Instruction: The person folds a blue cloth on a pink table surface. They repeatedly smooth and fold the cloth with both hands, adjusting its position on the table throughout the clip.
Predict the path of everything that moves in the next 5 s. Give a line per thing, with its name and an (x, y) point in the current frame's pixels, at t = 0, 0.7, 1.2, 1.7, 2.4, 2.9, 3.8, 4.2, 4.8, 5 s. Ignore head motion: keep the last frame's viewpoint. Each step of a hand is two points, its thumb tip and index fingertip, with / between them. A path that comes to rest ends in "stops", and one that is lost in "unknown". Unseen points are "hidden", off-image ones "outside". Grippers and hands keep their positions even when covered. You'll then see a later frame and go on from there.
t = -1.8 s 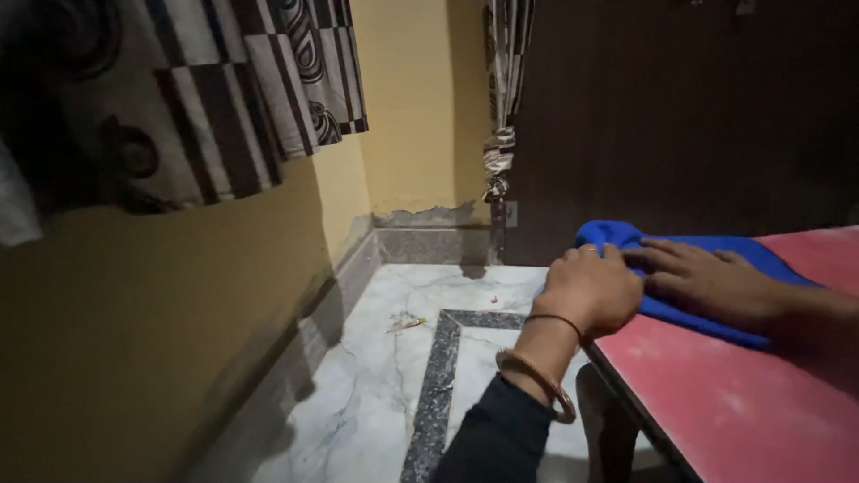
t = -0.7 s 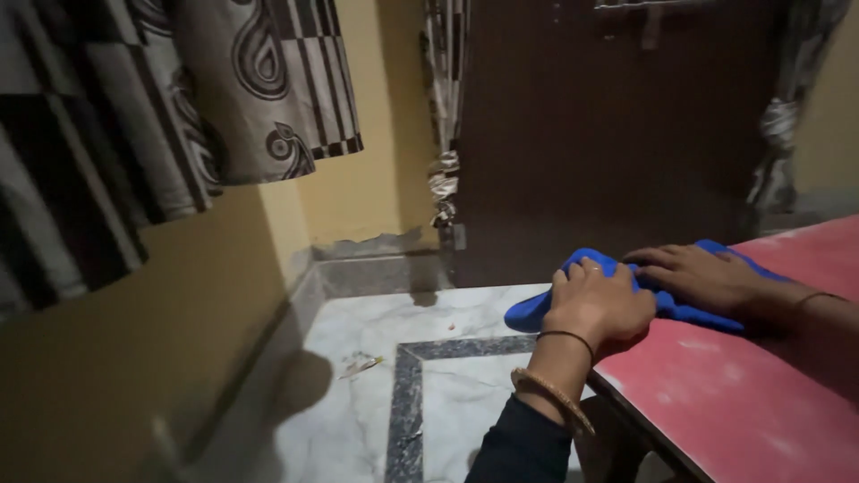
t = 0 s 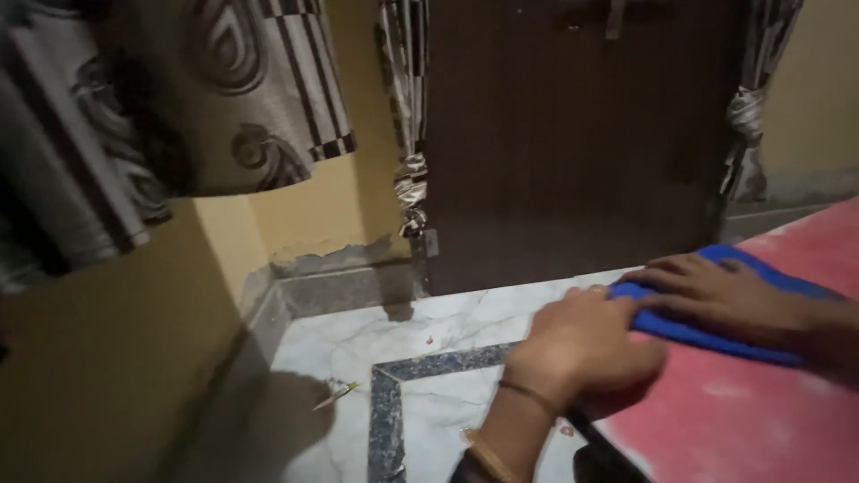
blue cloth: (698, 306) (808, 367) (776, 284) (812, 263) (788, 270) (760, 243) (857, 218) outside (853, 192) (847, 182)
left hand: (660, 349)/(637, 309) (708, 405)/(711, 380) (630, 282)/(677, 280) (721, 296)/(759, 260) (715, 291)/(705, 279) (690, 264)/(703, 263) (782, 223)/(798, 204) (806, 217)/(827, 215) (805, 200)/(853, 190) (798, 192)/(846, 183)
right hand: (676, 329)/(629, 306) (780, 386)/(725, 363) (769, 329)/(714, 289) (815, 318)/(767, 269) (759, 323)/(719, 274) (778, 300)/(734, 259) (809, 257)/(790, 231) (845, 268)/(835, 235) outside outside

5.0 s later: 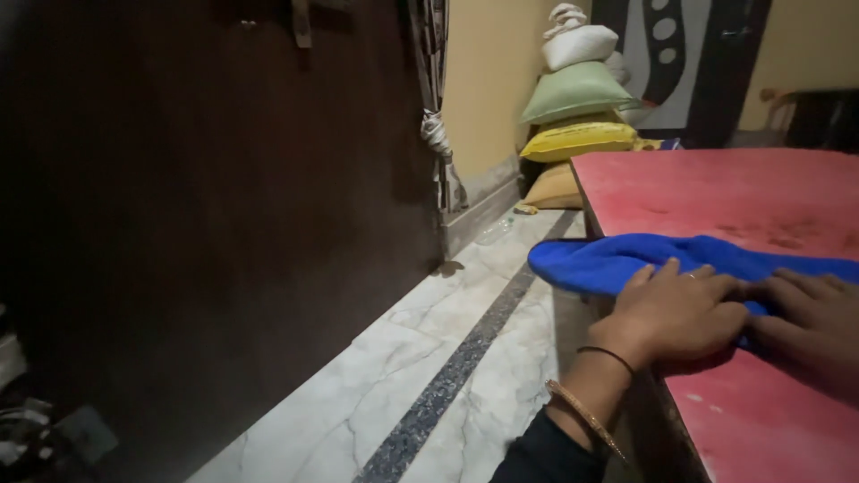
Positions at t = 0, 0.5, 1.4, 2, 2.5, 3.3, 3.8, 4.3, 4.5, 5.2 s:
blue cloth: (698, 268) (731, 280) (683, 252) (649, 233) (693, 245) (679, 223) (664, 218) (651, 205) (656, 210) (658, 198)
left hand: (736, 314)/(746, 282) (729, 300)/(717, 268) (672, 264)/(671, 257) (666, 246)/(681, 250) (674, 249)/(669, 229) (664, 237)/(678, 234) (636, 220)/(652, 210) (619, 206)/(619, 211) (627, 212)/(633, 213) (648, 203)/(648, 197)
right hand: (751, 342)/(746, 318) (757, 341)/(728, 302) (725, 320)/(696, 284) (697, 313)/(672, 283) (746, 315)/(678, 275) (683, 282)/(649, 251) (727, 313)/(692, 281) (605, 244)/(609, 222) (600, 234)/(620, 205) (621, 242)/(637, 225)

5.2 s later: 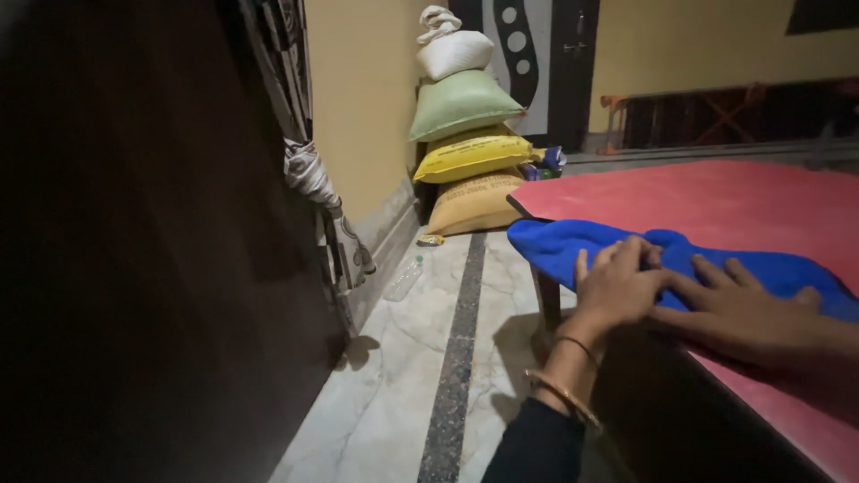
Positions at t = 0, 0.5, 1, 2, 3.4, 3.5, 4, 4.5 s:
blue cloth: (678, 266) (656, 262) (647, 233) (637, 233) (610, 194) (607, 193) (591, 185) (579, 177)
left hand: (666, 275)/(653, 260) (657, 275)/(651, 246) (615, 250)/(622, 241) (631, 249)/(645, 239) (607, 209)/(617, 206) (603, 213)/(612, 210) (594, 203)/(605, 197) (565, 185)/(573, 180)
right hand: (654, 341)/(646, 299) (716, 366)/(673, 330) (618, 285)/(610, 242) (661, 311)/(623, 296) (610, 256)/(583, 249) (613, 255)/(588, 249) (591, 247)/(576, 237) (560, 224)/(549, 211)

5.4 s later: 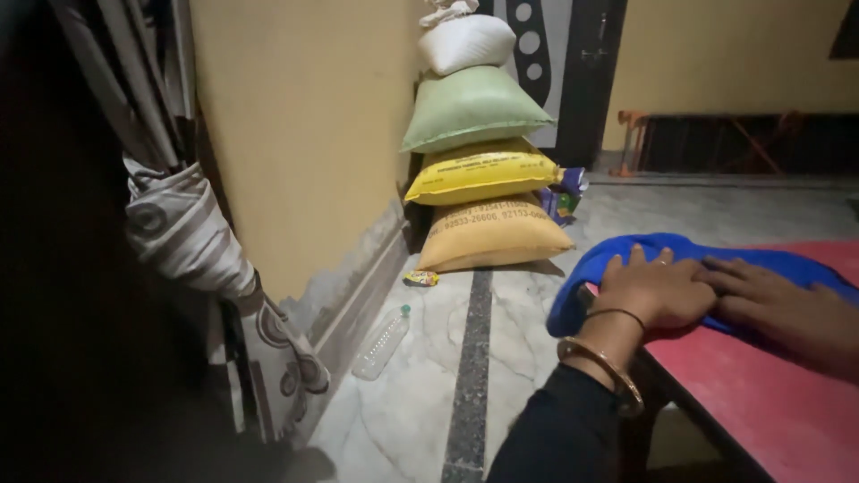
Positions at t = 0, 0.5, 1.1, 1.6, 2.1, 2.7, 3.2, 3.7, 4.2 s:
blue cloth: (698, 275) (698, 291) (692, 300) (728, 287) (797, 304) (845, 287) outside outside outside
left hand: (702, 287)/(694, 262) (695, 294)/(678, 268) (679, 306)/(675, 269) (675, 288)/(662, 261) (747, 274)/(724, 263) (732, 275)/(698, 284) (768, 267)/(761, 262) (800, 245)/(769, 256) (814, 240)/(770, 255)
right hand: (754, 337)/(715, 309) (705, 310)/(697, 276) (751, 350)/(714, 317) (723, 308)/(700, 274) (785, 333)/(766, 306) (756, 286)/(737, 264) (795, 291)/(792, 267) (787, 296)/(790, 277) (795, 289)/(811, 269)

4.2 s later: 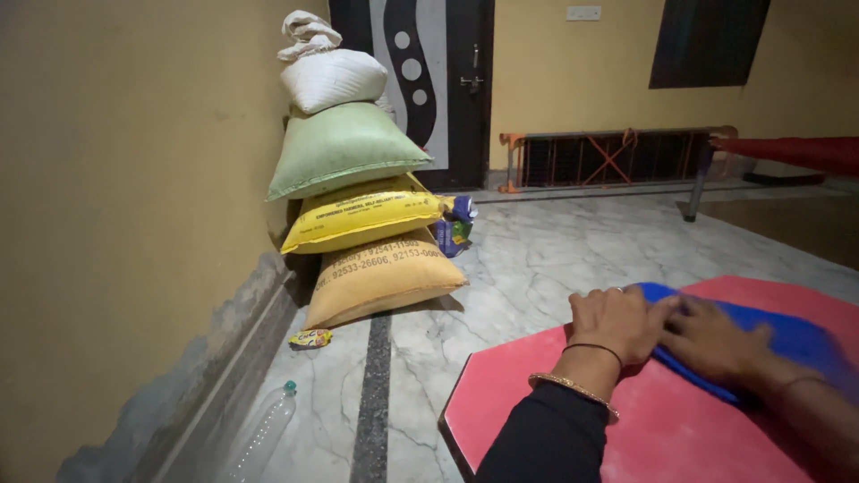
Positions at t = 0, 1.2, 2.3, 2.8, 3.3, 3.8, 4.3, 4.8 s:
blue cloth: (732, 335) (691, 364) outside outside outside outside outside outside
left hand: (672, 301)/(636, 311) (702, 328)/(656, 322) outside/(624, 423) outside/(650, 474) outside/(623, 439) outside outside outside
right hand: (660, 334)/(668, 308) (631, 364)/(643, 322) outside outside outside outside outside outside

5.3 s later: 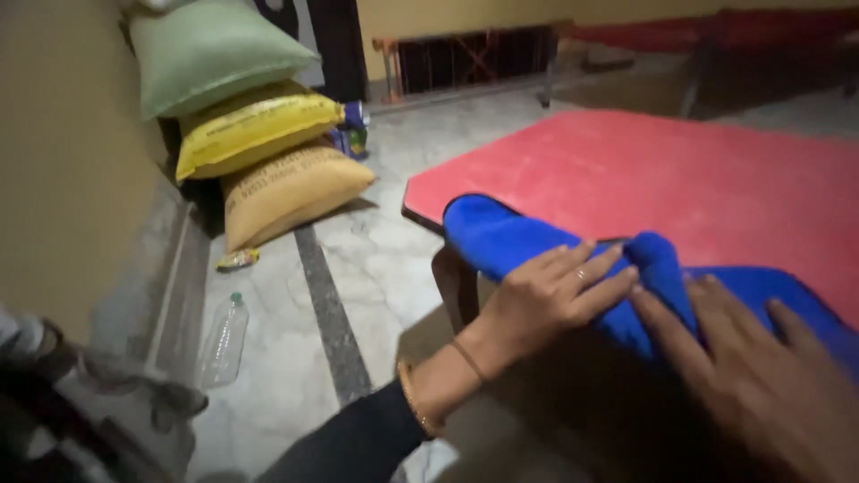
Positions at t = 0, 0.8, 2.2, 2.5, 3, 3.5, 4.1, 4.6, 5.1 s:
blue cloth: (644, 284) outside hidden hidden hidden hidden outside outside outside
left hand: (607, 287)/(630, 268) (816, 456)/outside unknown
right hand: (696, 367)/(644, 292) outside unknown

